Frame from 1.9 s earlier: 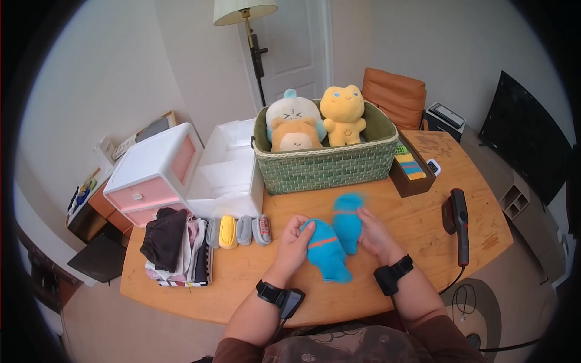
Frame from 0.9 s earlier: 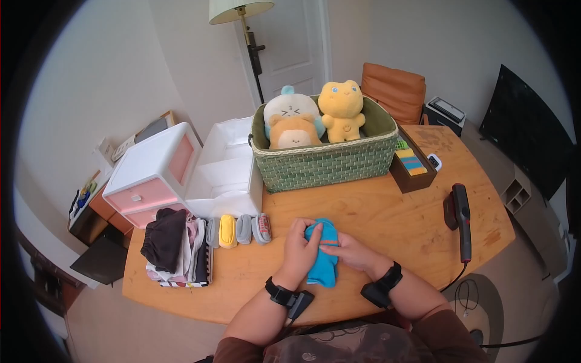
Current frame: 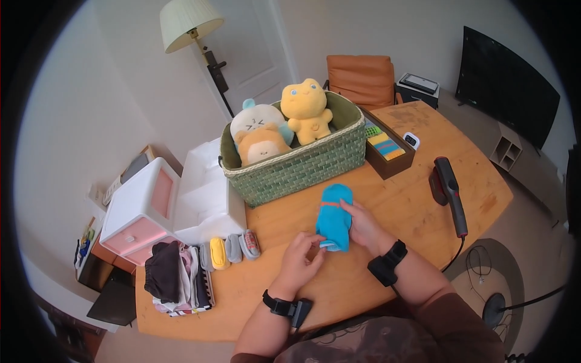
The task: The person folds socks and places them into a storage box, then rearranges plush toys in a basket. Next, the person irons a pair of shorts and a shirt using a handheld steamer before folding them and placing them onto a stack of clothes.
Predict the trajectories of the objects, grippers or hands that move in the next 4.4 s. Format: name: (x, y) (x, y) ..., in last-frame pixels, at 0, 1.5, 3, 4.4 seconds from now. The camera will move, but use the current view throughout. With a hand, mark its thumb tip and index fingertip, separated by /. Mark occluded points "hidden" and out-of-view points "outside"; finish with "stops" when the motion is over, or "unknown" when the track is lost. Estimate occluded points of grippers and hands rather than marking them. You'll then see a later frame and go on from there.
pair of blue socks with orange stripe: (334, 217) (329, 225) (330, 225) (319, 248)
left hand: (325, 249)/(323, 240) (329, 262)/(335, 240) (327, 253)/(326, 248) (309, 234)/(299, 223)
right hand: (341, 199)/(328, 198) (334, 205)/(323, 208) (337, 202)/(323, 208) (314, 245)/(304, 231)

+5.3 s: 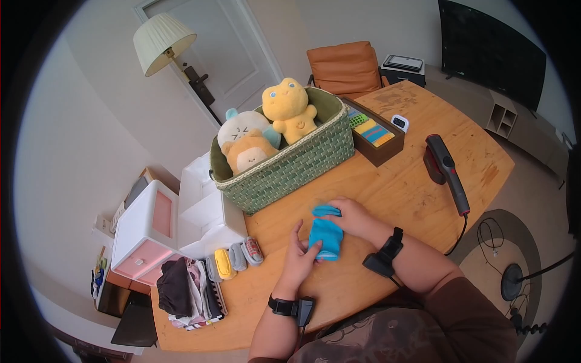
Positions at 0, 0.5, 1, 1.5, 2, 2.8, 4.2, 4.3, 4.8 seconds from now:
pair of blue socks with orange stripe: (326, 232) (308, 232) (307, 228) (302, 229) (302, 228) (306, 229) stops
left hand: (320, 242)/(304, 223) (282, 229)/(267, 223) (326, 249)/(318, 234) (318, 251)/(311, 242) (309, 249)/(309, 243) (305, 246)/(302, 243) (309, 251)/(307, 246) (307, 248)/(303, 243) (311, 251)/(311, 243)
right hand: (324, 216)/(324, 209) (327, 227)/(323, 212) (325, 225)/(322, 211) (325, 236)/(319, 233) (328, 249)/(320, 239) (319, 241)/(316, 236) (324, 246)/(324, 240) (324, 243)/(322, 235) (322, 237)/(319, 235)

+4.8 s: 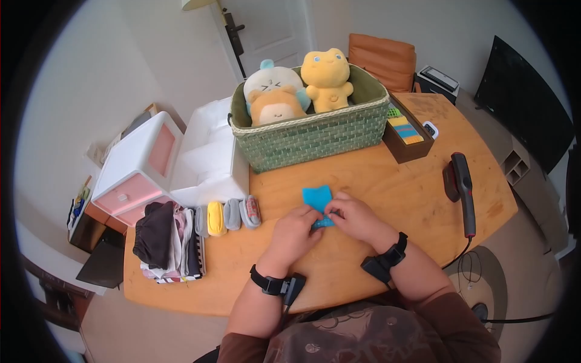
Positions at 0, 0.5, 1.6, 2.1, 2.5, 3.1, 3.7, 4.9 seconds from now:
pair of blue socks with orange stripe: (319, 205) (319, 203) (322, 208) (320, 207) (322, 205) (322, 204) (333, 186) (308, 205)
left hand: (318, 228)/(320, 219) (316, 221)/(316, 212) (316, 216)/(314, 212) (321, 225)/(318, 213) (320, 220)/(315, 208) (314, 219)/(315, 202) (346, 210)/(327, 149) (342, 245)/(292, 129)
right hand: (331, 217)/(328, 213) (330, 222)/(328, 212) (330, 214)/(334, 209) (330, 210)/(333, 204) (329, 217)/(330, 205) (332, 206)/(328, 191) (322, 195)/(331, 171) (317, 251)/(293, 175)

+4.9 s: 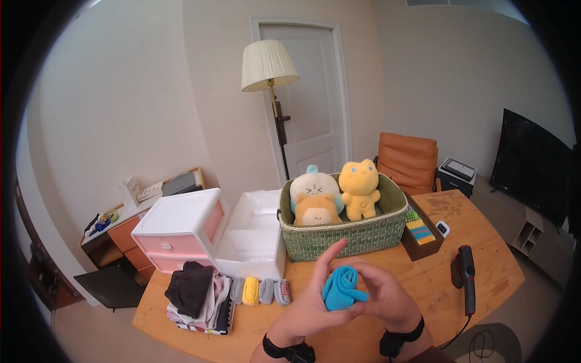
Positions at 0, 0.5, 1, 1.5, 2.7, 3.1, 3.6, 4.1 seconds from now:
pair of blue socks with orange stripe: (342, 289) (356, 274) (360, 257) (353, 276) (360, 295) (357, 305) (347, 300) (362, 281)
left hand: (361, 313)/(337, 241) (347, 293)/(324, 236) (336, 275)/(332, 260) (331, 274)/(327, 259) (349, 316)/(354, 274) (353, 318)/(366, 288) (346, 322)/(343, 265) (354, 311)/(343, 283)
right hand: (345, 315)/(335, 270) (360, 286)/(360, 261) (361, 266)/(368, 251) (359, 286)/(359, 267) (364, 298)/(362, 287) (355, 309)/(358, 300) (356, 299)/(350, 279) (373, 273)/(369, 252)

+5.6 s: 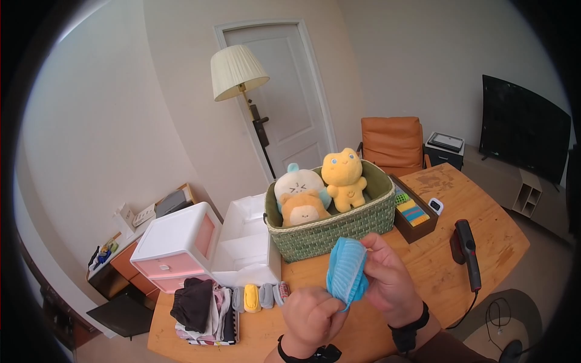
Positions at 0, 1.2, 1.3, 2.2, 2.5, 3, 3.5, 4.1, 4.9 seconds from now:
pair of blue socks with orange stripe: (348, 270) (351, 268) (353, 268) (371, 257) (336, 273) (325, 278) (329, 281) (346, 267) (325, 251)
left hand: (343, 300)/(340, 302) (341, 304)/(343, 305) (341, 305)/(344, 306) (362, 303)/(358, 289) (330, 297)/(305, 258) (330, 289)/(312, 255) (339, 290)/(314, 263) (348, 278)/(332, 250) (323, 270)/(315, 243)
right hand: (362, 257)/(356, 243) (352, 283)/(368, 244) (352, 281)/(373, 243) (367, 277)/(402, 243) (341, 293)/(357, 252) (337, 289)/(332, 259) (341, 289)/(335, 264) (337, 272)/(327, 247) (316, 256)/(315, 248)

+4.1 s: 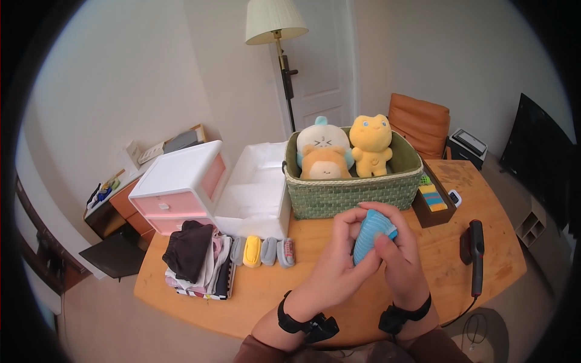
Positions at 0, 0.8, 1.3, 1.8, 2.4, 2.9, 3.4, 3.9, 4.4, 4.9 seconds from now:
pair of blue socks with orange stripe: (372, 235) (346, 214) (321, 235) (301, 251) (304, 252) stops
left hand: (378, 248)/(367, 212) (346, 234)/(345, 201) (362, 253)/(355, 218) (370, 262)/(364, 227) (368, 262)/(363, 227) (374, 263)/(374, 222) (384, 258)/(381, 214) (412, 333)/(428, 328) (425, 339)/(438, 333) (432, 333)/(445, 326)
right hand: (374, 238)/(365, 208) (338, 217)/(336, 208) (319, 237)/(315, 225) (316, 236)/(316, 223) (329, 228)/(330, 217) (347, 217)/(344, 202) (359, 205)/(357, 194) (441, 307)/(423, 306) (446, 297)/(432, 302) (466, 292)/(453, 298)

